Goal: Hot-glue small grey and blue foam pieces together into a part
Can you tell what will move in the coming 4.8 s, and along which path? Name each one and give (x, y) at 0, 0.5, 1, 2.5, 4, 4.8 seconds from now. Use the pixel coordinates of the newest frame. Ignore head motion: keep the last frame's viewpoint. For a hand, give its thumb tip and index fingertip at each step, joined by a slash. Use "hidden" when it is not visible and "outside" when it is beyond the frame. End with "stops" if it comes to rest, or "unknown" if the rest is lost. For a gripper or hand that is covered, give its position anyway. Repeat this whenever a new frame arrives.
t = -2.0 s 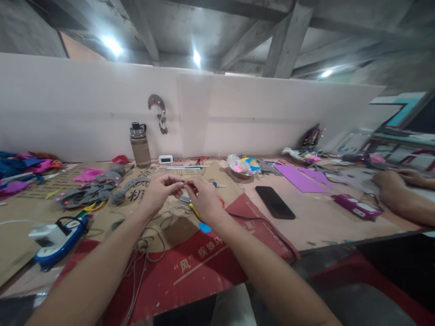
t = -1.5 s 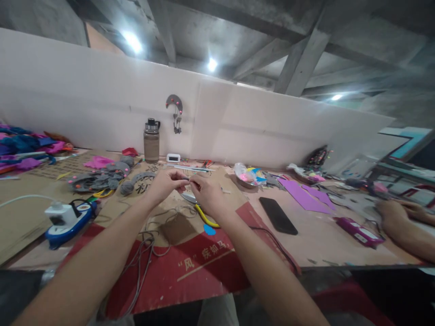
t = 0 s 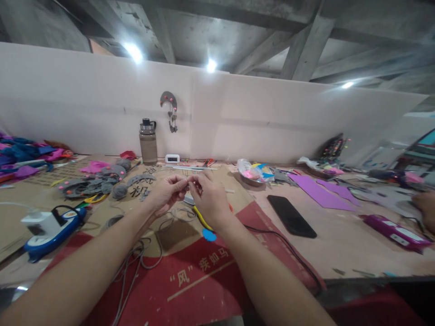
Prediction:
left hand: (187, 180)/(184, 185) (188, 181)/(183, 187) (188, 181)/(185, 187) (190, 183)/(185, 185) (189, 181)/(190, 175) (189, 184)/(192, 182)

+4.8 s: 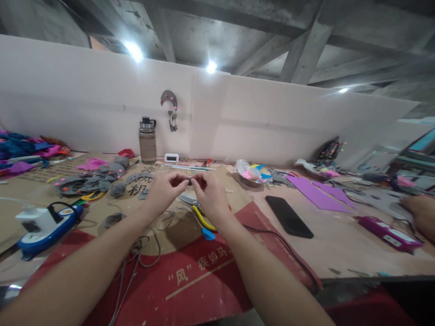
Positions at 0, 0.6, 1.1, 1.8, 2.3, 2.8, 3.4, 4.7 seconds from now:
scissors with yellow and red handles: (199, 212) (199, 212) (199, 212) (199, 212) (199, 212) (198, 210) (225, 213) (255, 231)
small grey and blue foam piece: (190, 180) (192, 182) (192, 182) (192, 177) (177, 170) (172, 169) (169, 179) (191, 183)
left hand: (189, 182)/(192, 181) (192, 183)/(194, 183) (191, 181)/(193, 182) (187, 176)/(191, 177) (178, 172)/(177, 171) (174, 170)/(172, 169) (169, 177)/(168, 172) (191, 184)/(189, 185)
right hand: (194, 180)/(192, 179) (195, 180)/(195, 182) (197, 180)/(196, 181) (197, 177)/(198, 174) (196, 185)/(197, 187) (205, 211)/(203, 198) (227, 216)/(222, 200) (195, 178)/(196, 185)

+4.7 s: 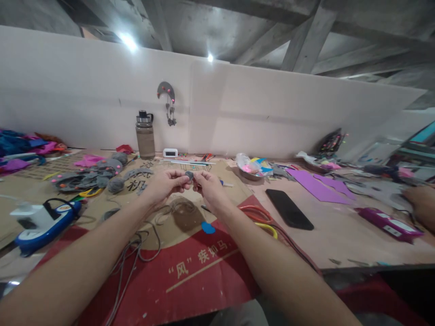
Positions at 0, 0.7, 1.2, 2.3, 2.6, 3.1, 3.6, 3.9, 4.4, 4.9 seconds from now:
small grey and blue foam piece: (190, 177) (189, 175) (192, 179) (193, 180) (190, 176) (193, 179) (177, 172) (171, 169) (168, 167) (170, 165)
short grey string: hidden hidden hidden hidden hidden hidden (178, 206) (187, 188) (169, 187) (169, 166)
left hand: (190, 178)/(188, 179) (190, 177)/(187, 179) (192, 180)/(190, 184) (192, 180)/(190, 182) (189, 176)/(189, 178) (189, 175)/(191, 181) (178, 171)/(176, 171) (173, 169)/(172, 168) (165, 167)/(168, 164) unknown
right hand: (194, 172)/(194, 179) (195, 173)/(193, 175) (197, 181)/(197, 181) (202, 173)/(201, 177) (204, 170)/(201, 178) (195, 175)/(198, 179) (187, 199)/(190, 199) (199, 173)/(197, 177) (215, 137)/(216, 143) (224, 151)/(227, 157)

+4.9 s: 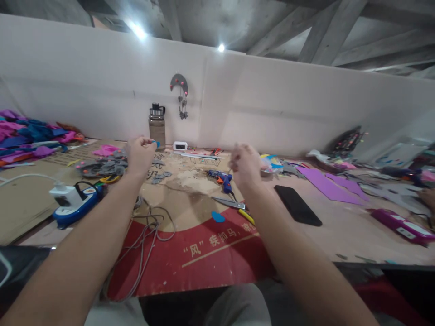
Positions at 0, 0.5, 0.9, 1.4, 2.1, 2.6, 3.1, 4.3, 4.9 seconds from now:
small grey and blue foam piece: (185, 155) (185, 154) (190, 162) (123, 126) (132, 128) (145, 133) (151, 135) (189, 166) (186, 187)
short grey string: (187, 156) (206, 170) (193, 177) (145, 157) (148, 159) (154, 157) (158, 157) (185, 180) (191, 196)
right hand: (239, 143)/(241, 150) (211, 158)/(210, 156) (197, 149)/(195, 144) (219, 222)/(211, 216) (195, 230)/(180, 218) (182, 234)/(171, 210) (185, 262)/(180, 217) (198, 169)/(195, 166) (191, 178)/(190, 189)

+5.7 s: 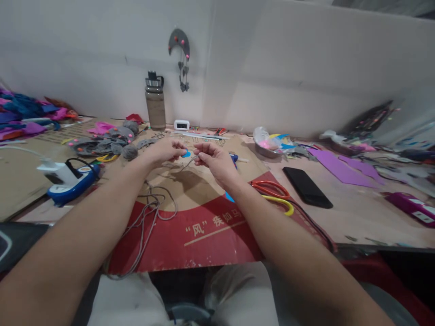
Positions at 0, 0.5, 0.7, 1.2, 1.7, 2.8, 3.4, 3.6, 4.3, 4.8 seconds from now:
small grey and blue foam piece: (186, 155) (192, 154) (195, 154) (187, 165) (187, 164) (185, 166) stops
short grey string: (188, 164) (193, 165) (199, 157) (200, 160) (202, 161) (201, 158) (200, 162) (200, 162) (197, 167) (199, 161)
left hand: (189, 154)/(189, 153) (201, 148)/(202, 156) (205, 161)/(202, 165) (200, 149)/(198, 155) (203, 149)/(203, 148) (201, 139)/(200, 142) (201, 149)/(195, 151) (201, 151)/(193, 152) (205, 162)/(209, 162) (202, 147)/(203, 155)
right hand: (199, 153)/(195, 146) (204, 150)/(202, 144) (207, 149)/(207, 140) (200, 152)/(199, 148) (200, 150)/(201, 152) (208, 143)/(204, 142) (199, 146)/(195, 149) (199, 144)/(195, 151) (199, 148)/(200, 151) (206, 147)/(201, 148)

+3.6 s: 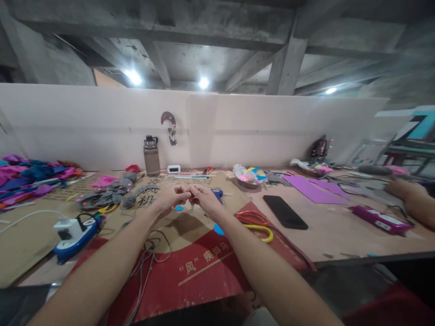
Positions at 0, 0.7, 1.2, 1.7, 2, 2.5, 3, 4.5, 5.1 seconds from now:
short grey string: (191, 203) (190, 207) (191, 203) (191, 202) (191, 203) (191, 203) (191, 203) (192, 203) (189, 190)
left hand: (191, 194)/(186, 195) (196, 203)/(199, 202) (191, 191)/(194, 197) (193, 191)/(192, 193) (193, 192)/(191, 191) (195, 191)/(191, 193) (196, 191)/(190, 192) (195, 197)/(202, 195) (180, 182)/(182, 184)
right hand: (189, 189)/(187, 194) (190, 191)/(192, 193) (195, 190)/(191, 191) (193, 187)/(193, 191) (192, 189)/(192, 192) (193, 191)/(192, 187) (194, 191)/(193, 186) (195, 185)/(195, 190) (201, 186)/(197, 184)

